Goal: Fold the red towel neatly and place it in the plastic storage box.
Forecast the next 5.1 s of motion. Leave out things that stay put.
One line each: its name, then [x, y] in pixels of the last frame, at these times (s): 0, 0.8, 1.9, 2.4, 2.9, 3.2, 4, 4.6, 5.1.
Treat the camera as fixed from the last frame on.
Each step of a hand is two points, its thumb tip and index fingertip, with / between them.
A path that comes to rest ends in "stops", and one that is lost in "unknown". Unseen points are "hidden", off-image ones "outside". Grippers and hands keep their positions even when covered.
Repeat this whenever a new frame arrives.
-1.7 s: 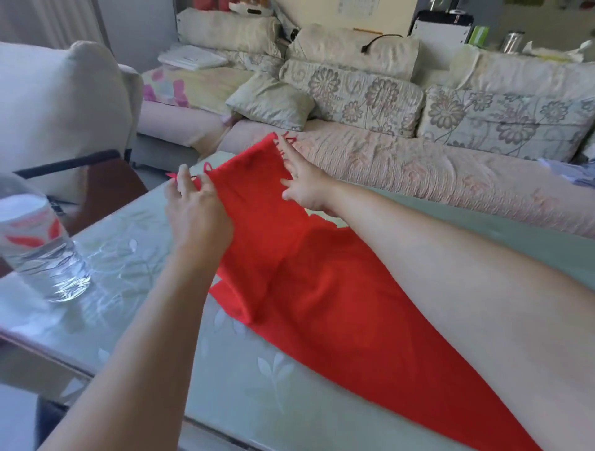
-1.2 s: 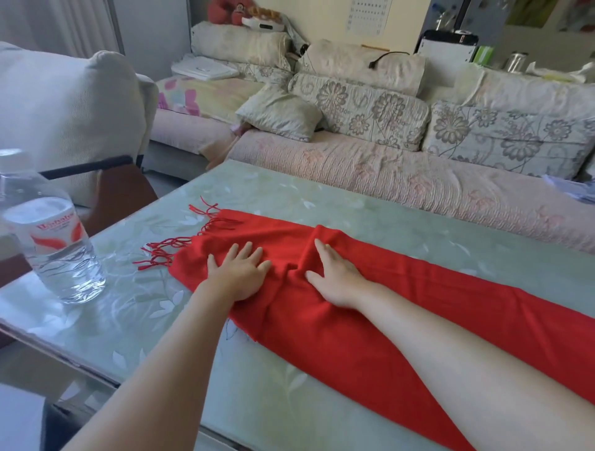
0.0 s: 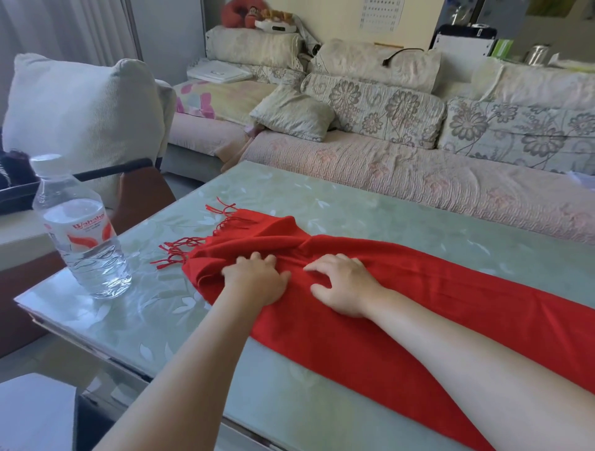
red fringed towel: [400, 298] [338, 300] [396, 326] [438, 352] [418, 322] [347, 299] [307, 294] [418, 324] [589, 389]
left hand: [289, 270]/[271, 257] [297, 260]/[289, 240] [362, 253]/[349, 233] [372, 271]/[371, 247] [279, 276]/[283, 266] [206, 239]/[211, 231] [195, 250]/[192, 249] [347, 253]/[352, 254] outside/[591, 353]
right hand: [310, 285]/[304, 265] [300, 201]/[303, 208] [398, 266]/[406, 247] [397, 292]/[399, 269] [328, 299]/[327, 280] [268, 241]/[262, 239] [240, 207]/[236, 209] [400, 215]/[397, 213] [574, 276]/[563, 271]

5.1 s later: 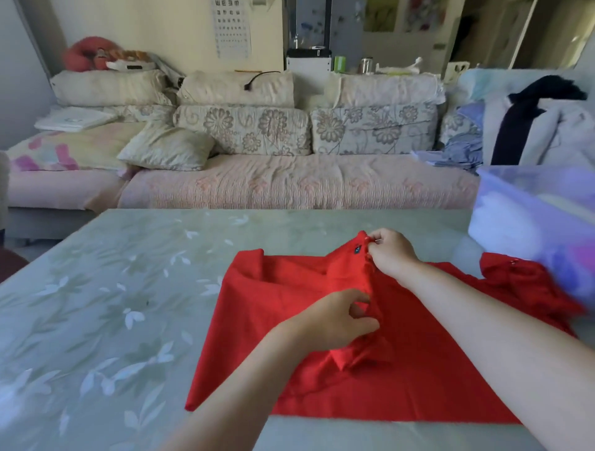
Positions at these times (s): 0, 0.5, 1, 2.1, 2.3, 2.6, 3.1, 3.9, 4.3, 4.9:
red fringed towel: [381, 330] [393, 342] [384, 340] [390, 339] [389, 344] [395, 348] [376, 339] [379, 339] [387, 331] [389, 336]
left hand: [374, 324]/[372, 303] [315, 364]/[312, 346] [284, 394]/[275, 383] [242, 386]/[253, 378] [213, 383]/[246, 368] [194, 400]/[215, 420] [258, 311]/[269, 311] [312, 289]/[307, 268] [327, 296]/[324, 263] [292, 290]/[281, 268]
right hand: [368, 244]/[362, 242] [381, 311]/[362, 311] [417, 322]/[408, 316] [429, 355]/[409, 353] [446, 356]/[444, 359] [459, 407]/[450, 408] [366, 304]/[372, 300] [353, 298]/[368, 302] [404, 268]/[413, 280] [372, 278]/[377, 281]

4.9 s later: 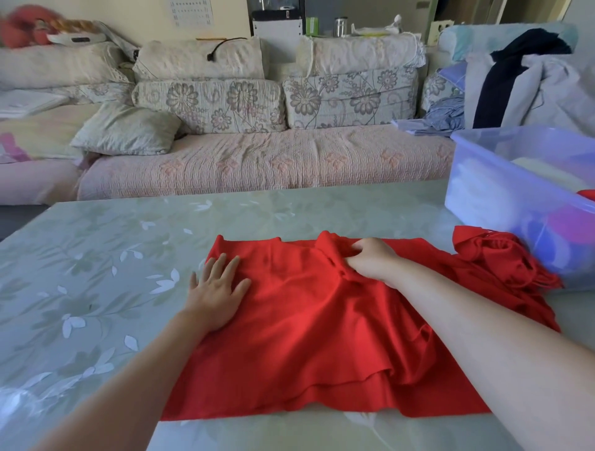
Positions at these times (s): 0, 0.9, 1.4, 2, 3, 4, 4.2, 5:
red fringed towel: [353, 321] [308, 330] [317, 328] [325, 329] [321, 333] [326, 338] [325, 336] [320, 332]
left hand: [248, 280]/[238, 256] [165, 270]/[172, 254] [206, 268]/[203, 248] [211, 259]/[193, 244] [270, 408]/[269, 390] [172, 437]/[178, 352] [166, 407]/[162, 346] [382, 394]/[381, 341]
right hand: [334, 261]/[342, 263] [312, 264]/[312, 259] [365, 251]/[361, 241] [355, 238]/[362, 225] [341, 354]/[331, 360] [249, 436]/[234, 363] [249, 441]/[237, 370] [412, 342]/[368, 326]

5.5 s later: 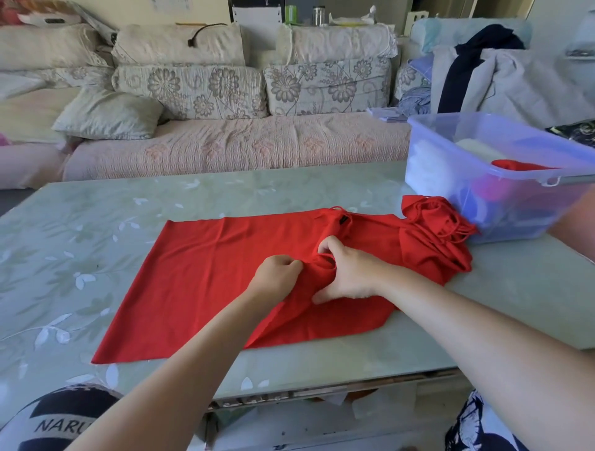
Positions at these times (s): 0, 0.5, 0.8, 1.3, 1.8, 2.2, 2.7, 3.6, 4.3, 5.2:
red fringed towel: [293, 274] [291, 272] [291, 279] [298, 277] [295, 281] [293, 276] [294, 273] [298, 279] [297, 278] [300, 284]
left hand: [296, 264]/[298, 278] [339, 291]/[323, 311] [332, 272]/[330, 278] [349, 230]/[345, 233] [304, 235]/[300, 224] [319, 226]/[314, 216] [349, 251]/[344, 228] [394, 306]/[389, 290] [375, 280]/[382, 280] [335, 229]/[334, 224]
right hand: [315, 302]/[320, 257] [370, 275]/[358, 274] [371, 268]/[377, 279] [361, 228]/[352, 227] [328, 229]/[347, 238] [336, 212]/[341, 221] [378, 238]/[384, 233] [455, 322]/[453, 328] [416, 317]/[411, 316] [374, 205]/[375, 207]

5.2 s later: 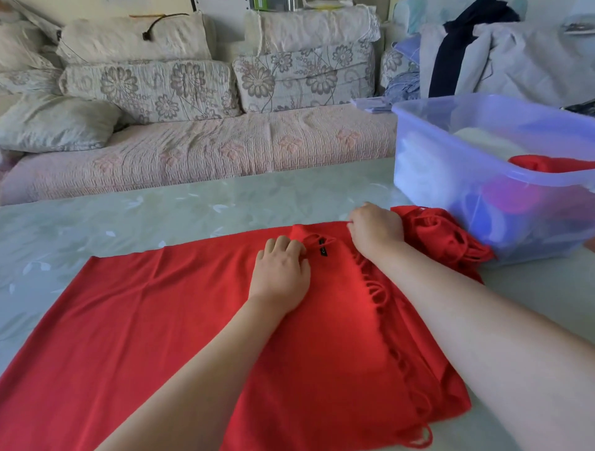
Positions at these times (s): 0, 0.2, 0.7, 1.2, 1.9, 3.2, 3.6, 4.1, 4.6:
red fringed towel: [260, 335] [263, 333] [269, 324] [272, 328] [208, 328] [284, 328] [337, 317] [331, 325] [329, 324]
left hand: [302, 259]/[302, 252] [315, 263]/[309, 239] [301, 242]/[291, 223] [217, 242]/[223, 237] [83, 273]/[73, 259] [205, 319]/[173, 333] [347, 310]/[328, 319] [302, 310]/[298, 281] [227, 314]/[217, 300]
right hand: [354, 221]/[356, 223] [364, 219]/[359, 209] [341, 223]/[348, 233] [287, 235]/[270, 226] [166, 255]/[159, 244] [275, 228]/[261, 230] [349, 222]/[333, 219] [313, 255]/[307, 231] [293, 253]/[281, 234]

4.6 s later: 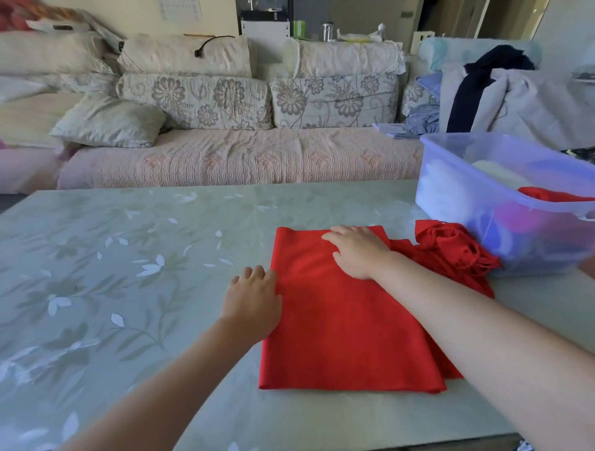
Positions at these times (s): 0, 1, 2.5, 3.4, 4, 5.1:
red fringed towel: [363, 307] [241, 293] [103, 281] [133, 288] [150, 286] [185, 292]
left hand: [284, 289]/[273, 279] [151, 282]/[175, 265] [177, 278]/[181, 262] [245, 301]/[250, 310] [266, 289]/[285, 290] [286, 259]/[296, 246]
right hand: [334, 249]/[323, 233] [208, 215]/[199, 218] [237, 254]/[219, 230] [314, 275]/[321, 264] [350, 233]/[339, 217] [327, 268]/[327, 259]

